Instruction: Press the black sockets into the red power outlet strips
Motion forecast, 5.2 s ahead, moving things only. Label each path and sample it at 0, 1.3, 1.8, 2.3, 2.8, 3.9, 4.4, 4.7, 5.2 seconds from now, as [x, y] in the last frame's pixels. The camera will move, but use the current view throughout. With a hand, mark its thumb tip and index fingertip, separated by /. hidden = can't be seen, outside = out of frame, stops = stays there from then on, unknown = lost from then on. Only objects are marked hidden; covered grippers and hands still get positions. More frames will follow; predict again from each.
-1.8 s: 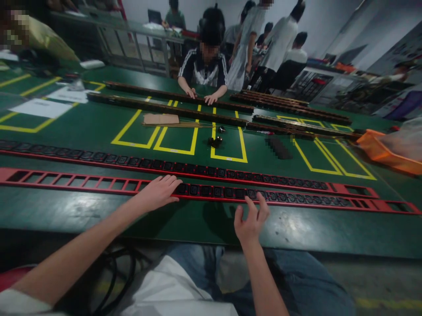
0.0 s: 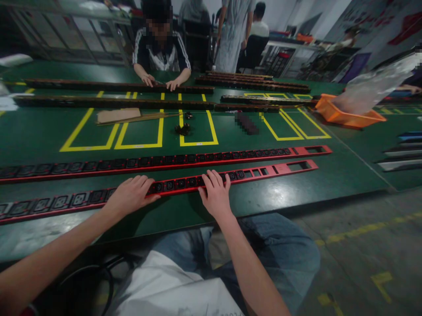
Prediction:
red power outlet strip: [132, 192] [98, 193] [115, 187] [108, 187] [111, 184] [113, 184] [108, 183] stops
black socket: [183, 131] [183, 131] [183, 131] [183, 131] [183, 128] [172, 159] [183, 170] [184, 173] [181, 174]
black socket: [187, 127] [187, 127] [187, 127] [187, 127] [187, 126] [186, 142] stops
left hand: [159, 194]/[153, 184] [76, 198]/[79, 189] [184, 190]/[183, 177] [175, 188]/[173, 178] [187, 134]/[185, 123] [176, 159]/[177, 155] [178, 169]/[185, 162] [179, 171]/[182, 167] [176, 174]/[181, 171]
right hand: [200, 187]/[202, 176] [166, 195]/[162, 178] [230, 185]/[236, 173] [223, 182]/[228, 175] [213, 181]/[218, 173] [214, 181]/[218, 173] [183, 173]/[179, 164] [186, 173]/[179, 168] [188, 173]/[181, 169]

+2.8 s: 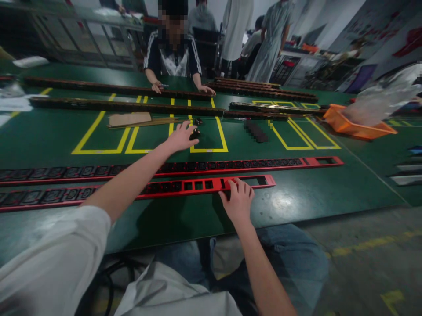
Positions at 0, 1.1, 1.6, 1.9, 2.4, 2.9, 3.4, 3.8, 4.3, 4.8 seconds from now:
black socket: [193, 134] [182, 166] [191, 177] [192, 180] [190, 182] [188, 184] [187, 185] [188, 186] [187, 185] [184, 181]
black socket: [196, 133] [197, 149] stops
left hand: [197, 141]/[195, 129] [187, 167]/[188, 163] [189, 177]/[196, 171] [190, 179]/[192, 175] [186, 182]/[191, 180] [186, 187]/[190, 183] [186, 187]/[188, 184] [184, 185]/[187, 186] [185, 181]/[188, 183] [183, 173]/[188, 177]
right hand: [222, 190]/[227, 182] [224, 190]/[228, 182] [193, 181]/[190, 172] [196, 181]/[190, 176] [198, 181]/[191, 177] [195, 186]/[191, 182] [194, 187]/[190, 184] [193, 189]/[190, 186] [193, 191]/[189, 188] [190, 188]/[189, 187]

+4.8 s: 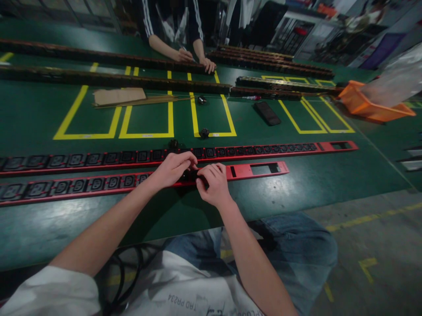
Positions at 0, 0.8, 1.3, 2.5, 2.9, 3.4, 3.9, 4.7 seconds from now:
black socket: [173, 145] [173, 145] [173, 145] [171, 145] [181, 151] [185, 152] [196, 165] [196, 171]
left hand: [191, 161]/[196, 166] [197, 174]/[204, 162] [190, 177]/[202, 169] [192, 157]/[187, 147] [189, 157]/[182, 148] [184, 156]/[187, 151] [193, 166]/[196, 158] [199, 177]/[198, 163]
right hand: [199, 178]/[197, 177] [204, 172]/[203, 168] [193, 179]/[196, 172] [193, 179]/[190, 172] [194, 178]/[190, 172] [201, 173]/[196, 168] [206, 171]/[202, 158] [208, 174]/[199, 162]

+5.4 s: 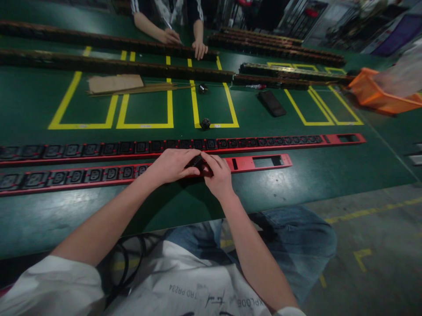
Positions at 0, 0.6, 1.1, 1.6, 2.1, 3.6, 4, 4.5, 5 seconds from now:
right hand: [207, 165]/[198, 153] [207, 165]/[200, 154] [207, 166]/[199, 154] [206, 166]/[198, 155] [202, 167]/[199, 153] [207, 170]/[203, 157] [208, 172]/[204, 160] stops

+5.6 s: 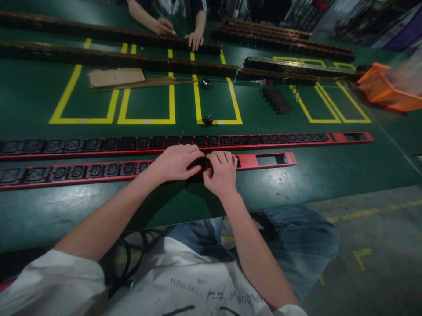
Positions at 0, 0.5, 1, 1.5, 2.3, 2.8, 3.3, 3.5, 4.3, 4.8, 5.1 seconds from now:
red power outlet strip: [120, 170] [120, 170] [120, 170] [120, 170] [120, 170] [120, 170] [131, 168] [127, 169] [124, 170] [132, 170] [134, 169]
black socket: [208, 119] [208, 119] [208, 119] [208, 121] [223, 164] [221, 169] [221, 164] [217, 163] hidden hidden hidden
left hand: [200, 166]/[202, 159] [201, 167]/[207, 161] [179, 125]/[175, 119] [209, 129]/[211, 119] [216, 166]/[223, 155] [212, 168]/[218, 166] [211, 168]/[210, 159] [210, 167]/[209, 159] [210, 171]/[212, 158] [202, 172]/[209, 156] [203, 172]/[209, 156]
right hand: [209, 170]/[205, 159] [207, 175]/[205, 159] [208, 176]/[204, 160] [208, 177]/[204, 161] [226, 173]/[230, 157] [223, 173]/[226, 158] [229, 168]/[228, 157] [227, 166]/[218, 158] [221, 169]/[214, 158] [219, 175]/[216, 159] [220, 175]/[216, 160]

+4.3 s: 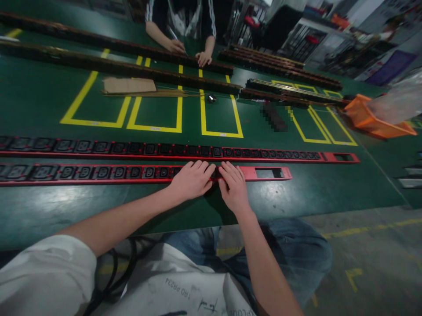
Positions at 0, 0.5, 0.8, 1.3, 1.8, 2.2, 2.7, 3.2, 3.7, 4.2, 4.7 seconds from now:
red power outlet strip: [125, 173] [136, 174] [139, 173] [137, 174] [141, 175] [144, 172] [146, 172] [147, 172] [152, 174] stops
left hand: [211, 179]/[213, 168] [204, 181]/[210, 165] [204, 180]/[210, 165] [205, 181]/[211, 165] [206, 183]/[210, 166] [208, 178]/[211, 162] [207, 178]/[203, 168] [201, 179]/[198, 168] [209, 181]/[209, 164] [206, 181]/[201, 170] [205, 181]/[201, 170]
right hand: [221, 179]/[215, 168] [220, 185]/[217, 169] [220, 184]/[217, 170] [220, 184]/[219, 170] [225, 183]/[223, 173] [223, 183]/[221, 169] [221, 184]/[219, 169] [222, 183]/[220, 169] [227, 182]/[227, 169] [221, 184]/[219, 170] [221, 185]/[218, 170]

